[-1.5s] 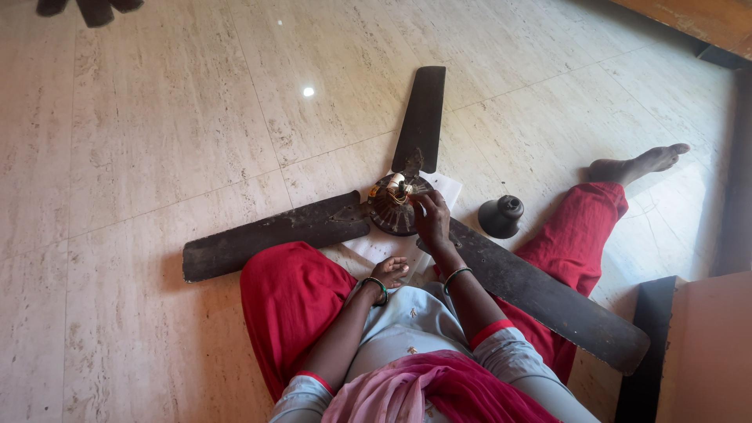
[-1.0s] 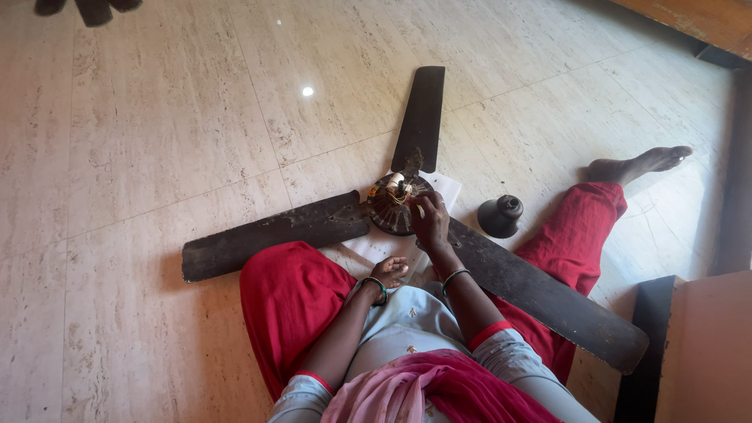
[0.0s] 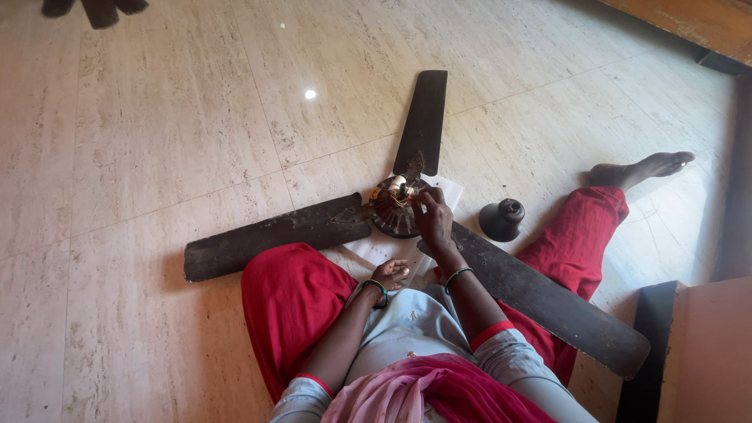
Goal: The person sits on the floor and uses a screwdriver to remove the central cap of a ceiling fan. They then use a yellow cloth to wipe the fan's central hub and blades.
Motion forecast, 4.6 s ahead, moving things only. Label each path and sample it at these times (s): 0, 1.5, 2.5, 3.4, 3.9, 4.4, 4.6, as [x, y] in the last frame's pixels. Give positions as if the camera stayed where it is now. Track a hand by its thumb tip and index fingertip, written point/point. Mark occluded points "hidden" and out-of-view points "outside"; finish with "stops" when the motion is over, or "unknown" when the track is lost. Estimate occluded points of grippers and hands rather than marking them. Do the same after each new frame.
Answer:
right hand: [411, 199]/[416, 200] [419, 198]/[420, 196] [414, 206]/[418, 202] [421, 205]/[417, 199] [426, 207]/[426, 198] [438, 206]/[438, 197] [439, 206]/[438, 197]

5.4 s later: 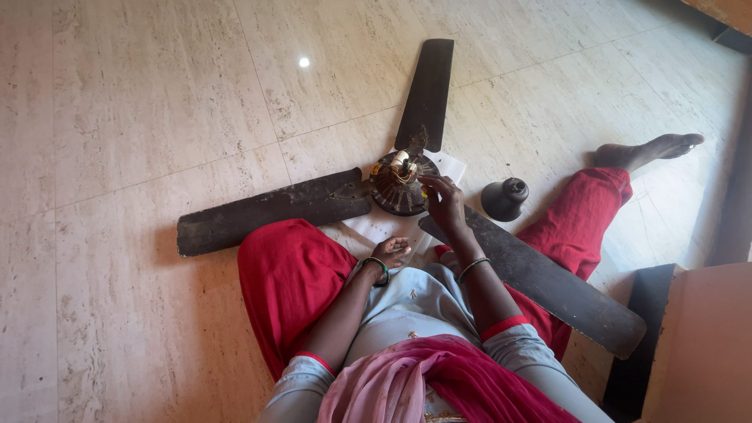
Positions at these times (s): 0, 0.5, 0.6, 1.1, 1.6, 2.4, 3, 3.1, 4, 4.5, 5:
left hand: [411, 248]/[410, 239] [412, 248]/[410, 239] [412, 249]/[409, 240] [412, 248]/[409, 238] [411, 247]/[409, 237] [412, 248]/[410, 238] [412, 248]/[410, 238] [412, 247]/[410, 238] [412, 247]/[408, 236] [412, 247]/[407, 235] [398, 256]/[396, 228]

